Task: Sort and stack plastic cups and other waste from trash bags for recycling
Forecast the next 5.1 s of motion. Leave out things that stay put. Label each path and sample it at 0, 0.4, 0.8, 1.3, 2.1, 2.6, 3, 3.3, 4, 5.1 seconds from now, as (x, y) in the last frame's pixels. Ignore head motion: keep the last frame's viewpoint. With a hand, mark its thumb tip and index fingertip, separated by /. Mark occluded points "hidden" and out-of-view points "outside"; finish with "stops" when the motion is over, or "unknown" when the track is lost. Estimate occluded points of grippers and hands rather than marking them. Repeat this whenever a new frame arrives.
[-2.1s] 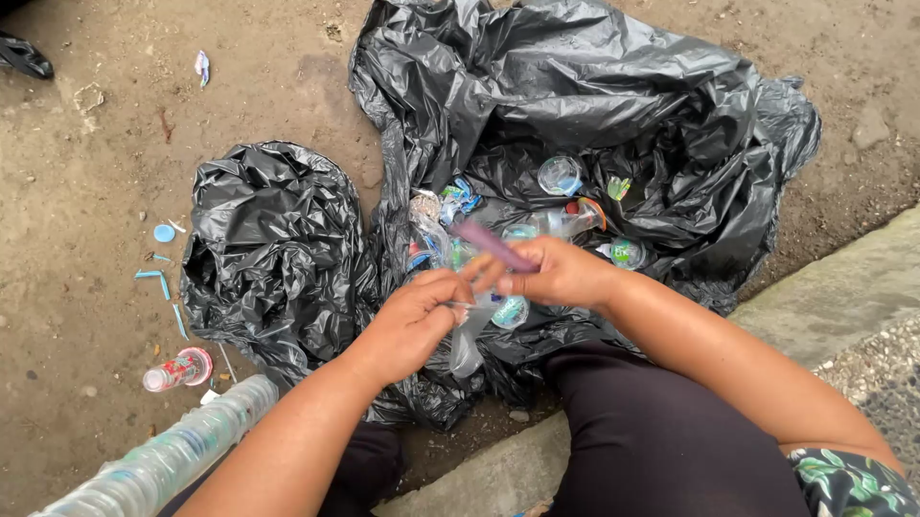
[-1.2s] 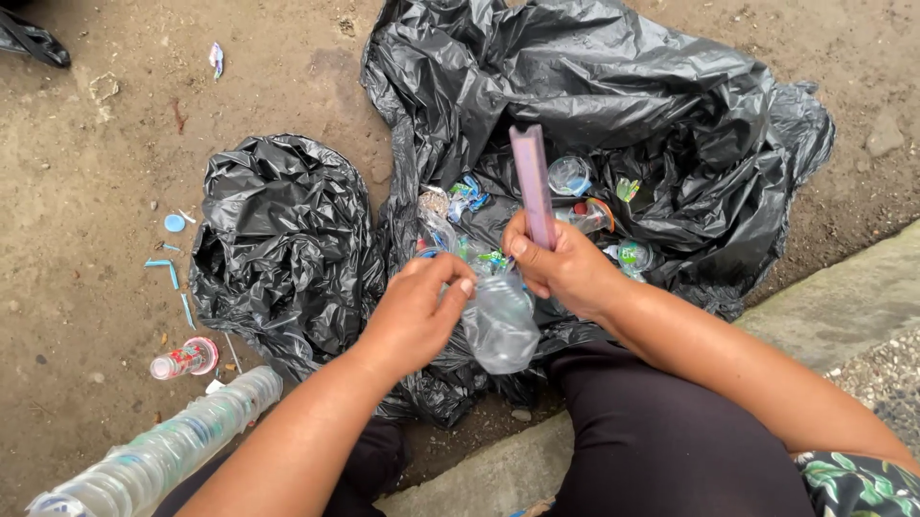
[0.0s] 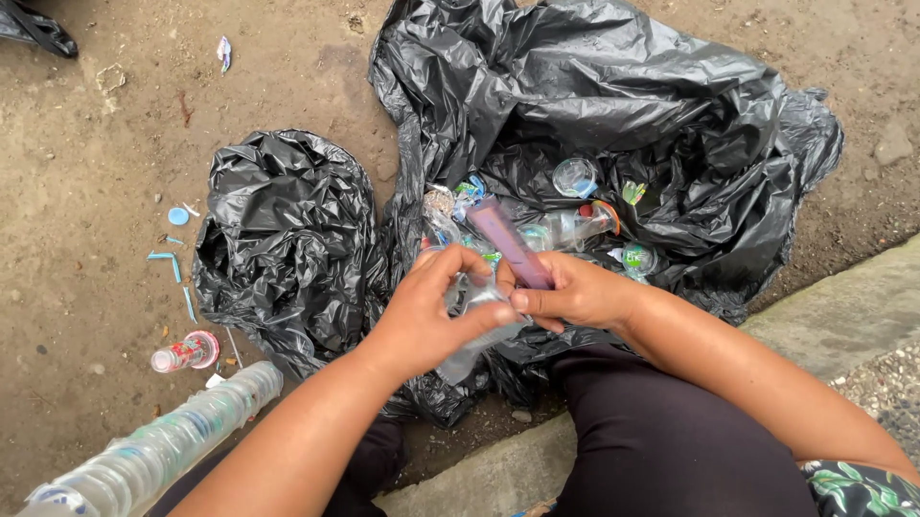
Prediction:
purple utility knife: (509, 246) (518, 226) (529, 214) (530, 234) (523, 243) (493, 265) (488, 276) (490, 288) (483, 267) (475, 236)
clear plastic cup: (477, 333) (493, 328) (482, 270) (482, 275) (466, 264) (431, 232) (437, 237) (429, 240) (417, 236) (426, 241)
left hand: (515, 314)/(485, 281) (494, 288)/(476, 295) (491, 286)/(480, 279) (466, 266)/(478, 277) (489, 307)/(457, 225) (458, 277)/(419, 191) (456, 285)/(440, 241) (442, 278)/(427, 258) (446, 256)/(429, 257) (430, 251)/(421, 236)
right hand: (512, 303)/(514, 308) (501, 270)/(505, 275) (509, 265)/(512, 265) (523, 302)/(519, 278) (507, 286)/(501, 237) (520, 286)/(490, 273) (523, 289)/(493, 281) (524, 306)/(492, 292) (509, 288)/(480, 277) (485, 254)/(475, 262)

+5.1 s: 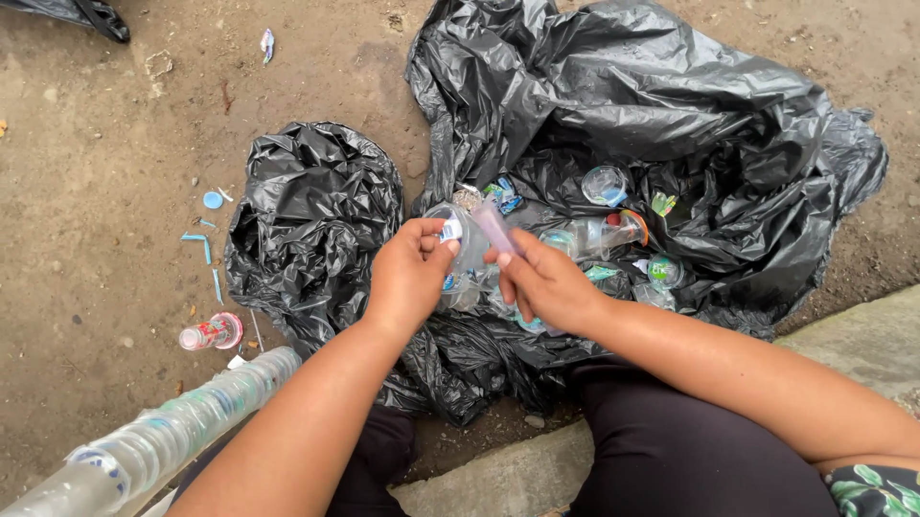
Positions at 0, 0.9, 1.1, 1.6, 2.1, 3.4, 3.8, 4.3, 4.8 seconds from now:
purple utility knife: (499, 237) (488, 272) (490, 272) (524, 231) (556, 227) (532, 224) (536, 204) hidden hidden
clear plastic cup: (448, 240) (431, 240) (453, 250) (475, 257) (510, 251) (494, 256) (488, 239) (432, 206) (443, 219)
clear plastic cup: (503, 296) (503, 296) (503, 296) (503, 296) (503, 296) (503, 296) (503, 296) (503, 296) (482, 290)
left hand: (452, 250)/(444, 234) (456, 267)/(449, 266) (473, 283)/(470, 281) (484, 289)/(482, 283) (509, 281)/(511, 298) (511, 299)/(476, 255) (496, 253)/(480, 247) (471, 238)/(426, 206) (489, 251)/(451, 227)
right hand: (508, 255)/(497, 263) (498, 289)/(488, 293) (498, 284)/(488, 290) (509, 255)/(511, 259) (538, 257)/(538, 244) (519, 280)/(519, 255) (520, 258)/(519, 242) (508, 283)/(500, 275) (495, 288)/(496, 266)

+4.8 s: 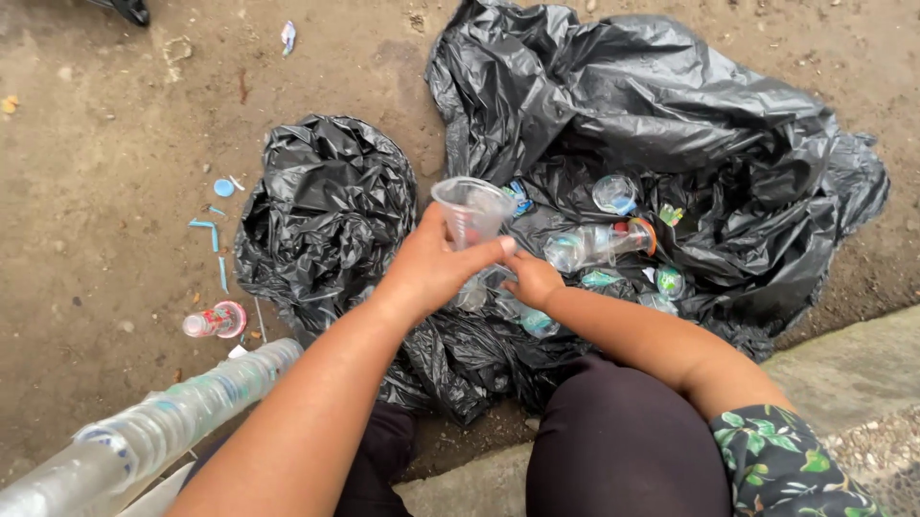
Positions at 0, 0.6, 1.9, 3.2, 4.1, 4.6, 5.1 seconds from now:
purple utility knife: hidden (627, 150) (609, 127) (653, 86) (583, 116) (604, 88) (599, 117)
clear plastic cup: (470, 213) (435, 163) (370, 103) (415, 115) (483, 149) (522, 106) (504, 134)
clear plastic cup: (499, 287) (571, 240) (422, 274) (442, 283) (469, 371) (462, 347) (364, 369)
left hand: (517, 246)/(475, 222) (508, 214)/(454, 153) (438, 140)/(414, 101) (475, 195)/(416, 126) (507, 215)/(485, 150) (515, 213)/(480, 116) (479, 181)/(460, 107)
right hand: (503, 289)/(505, 267) (604, 165)/(599, 149) (539, 139)/(556, 90) (546, 146)/(580, 84) (497, 182)/(517, 157) (537, 136)/(547, 127) (514, 171)/(532, 147)

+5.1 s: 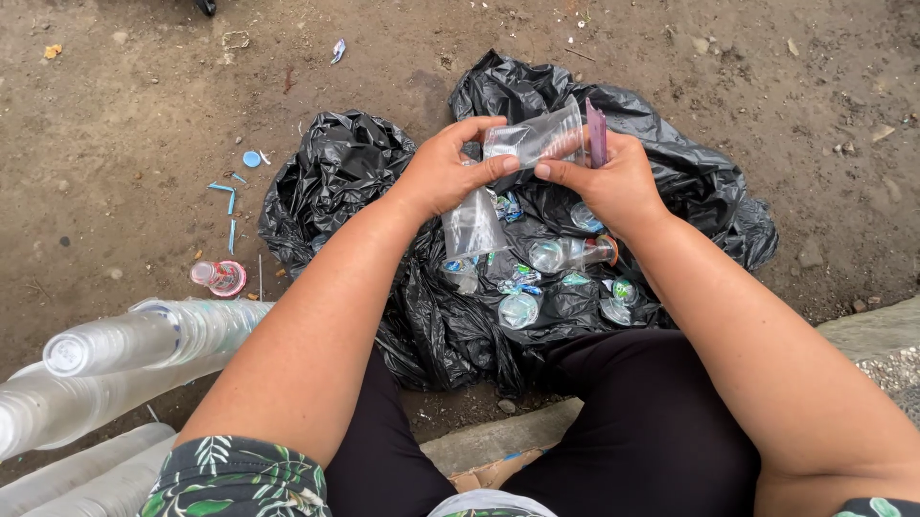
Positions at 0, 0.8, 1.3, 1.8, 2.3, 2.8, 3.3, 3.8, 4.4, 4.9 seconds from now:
purple utility knife: (597, 136) (659, 122) (576, 157) (559, 122) (495, 141) (479, 236) (468, 253) (503, 211) (599, 162) (560, 188)
clear plastic cup: (535, 141) (580, 105) (519, 143) (512, 162) (489, 176) (421, 146) (435, 168) (427, 200) hidden hidden
clear plastic cup: (471, 225) (469, 169) (492, 150) (501, 167) (489, 179) (419, 158) (432, 176) (427, 203) hidden hidden
clear Oasis water cup: (464, 244) (464, 244) (464, 244) (464, 244) (464, 244) (464, 244) (472, 238) (479, 233) (534, 170) (497, 172)
blue Oasis lid film: hidden hidden hidden hidden hidden hidden hidden (485, 241) (527, 168) (491, 169)
left hand: (517, 165)/(504, 123) (417, 86)/(432, 112) (486, 133)/(475, 137) (489, 145)/(503, 159) (502, 213)/(484, 164) (454, 133)/(399, 99) (461, 123)/(421, 140) (433, 170)/(430, 162) (555, 215)/(513, 135) (487, 171)/(460, 178)
right hand: (538, 165)/(551, 152) (585, 133)/(603, 136) (532, 172)/(538, 171) (552, 131)/(534, 103) (481, 150)/(473, 121) (486, 254)/(488, 256) (461, 264)/(472, 248) (501, 234)/(499, 232) (557, 164)/(564, 166) (566, 178)/(537, 194)

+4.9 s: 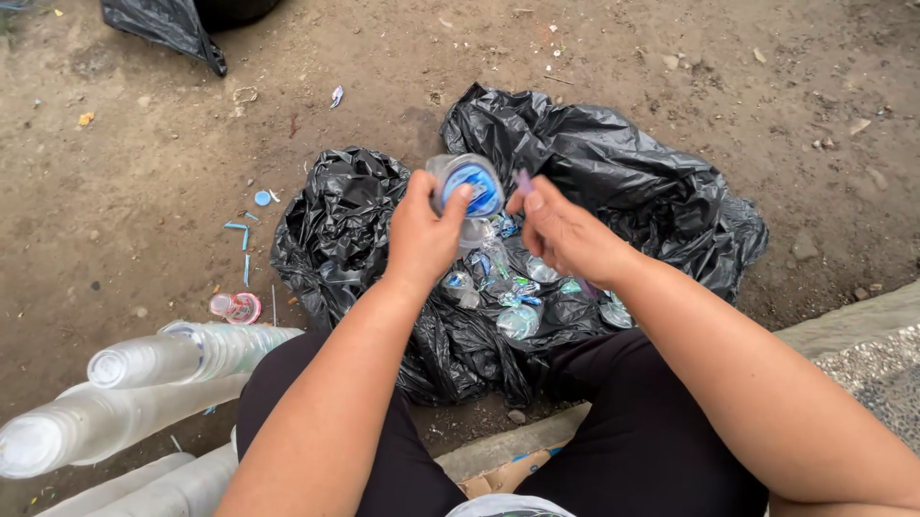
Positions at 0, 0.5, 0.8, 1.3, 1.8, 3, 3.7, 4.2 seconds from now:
purple utility knife: (535, 201) (517, 200) (507, 199) (506, 202) (534, 180) (500, 192) (516, 185) (555, 173)
clear Oasis water cup: (466, 188) (471, 166) (476, 166) (486, 192) (475, 199) (500, 226) (503, 216) (494, 175)
blue Oasis lid film: (473, 190) (481, 164) (489, 165) (489, 189) (473, 196) (509, 227) (512, 216) (523, 178)
left hand: (468, 192)/(445, 200) (482, 187)/(456, 197) (483, 190)/(458, 196) (490, 214)/(465, 215) (476, 213)/(457, 216) (478, 233)/(461, 238) (481, 221)/(463, 230) (514, 244)/(481, 253)
right hand: (538, 191)/(516, 208) (519, 200)/(522, 219) (512, 208)/(523, 199) (513, 202)/(503, 182) (517, 196)/(515, 177) (490, 216)/(498, 212) (506, 226)/(510, 204) (523, 189)/(525, 197)

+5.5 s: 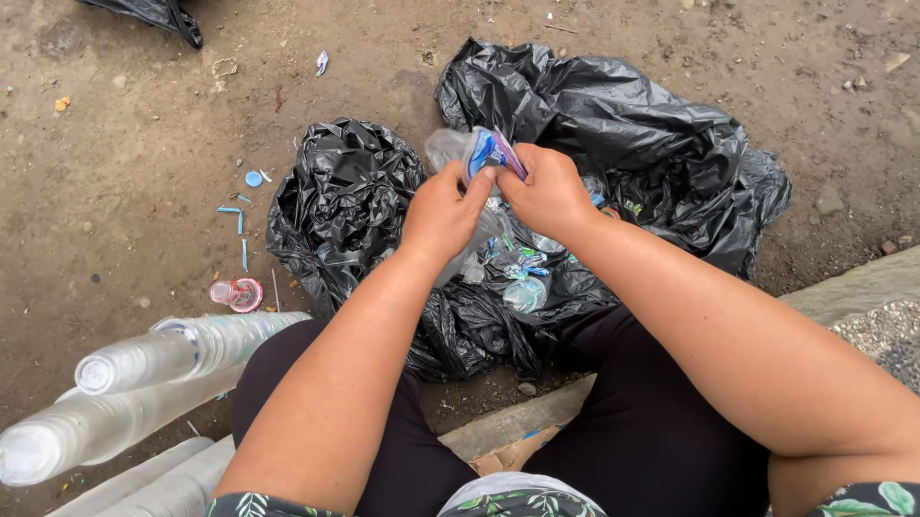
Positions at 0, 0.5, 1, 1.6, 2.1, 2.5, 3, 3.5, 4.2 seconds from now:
purple utility knife: (510, 155) (517, 163) (527, 201) (559, 123) (505, 163) (495, 184) (529, 186) (542, 140) (534, 147)
clear plastic cup: (471, 247) (424, 246) (468, 249) (456, 243) (447, 238) (447, 245) (323, 233) (428, 238) (416, 249)
clear plastic cup: (469, 250) (422, 250) (466, 255) (454, 247) (444, 241) (444, 248) (320, 236) (424, 244) (411, 255)
clear Oasis water cup: (467, 154) (466, 170) (467, 158) (438, 173) (461, 169) (459, 175) (421, 202) (456, 148) (471, 167)
blue Oasis lid film: (487, 154) (492, 173) (476, 171) (531, 147) (397, 145) stops
left hand: (493, 178)/(473, 199) (450, 169)/(429, 181) (502, 169)/(497, 188) (419, 183)/(406, 195) (449, 190)/(434, 203) (446, 201)/(437, 212) (401, 190)/(384, 201) (447, 177)/(456, 187) (444, 191)/(443, 207)
right hand: (499, 176)/(510, 190) (510, 192)/(511, 213) (492, 197)/(511, 204) (553, 166)/(547, 167) (491, 187)/(508, 187) (472, 203)/(504, 210) (534, 212)/(538, 216) (502, 215)/(500, 112) (492, 226)/(488, 135)

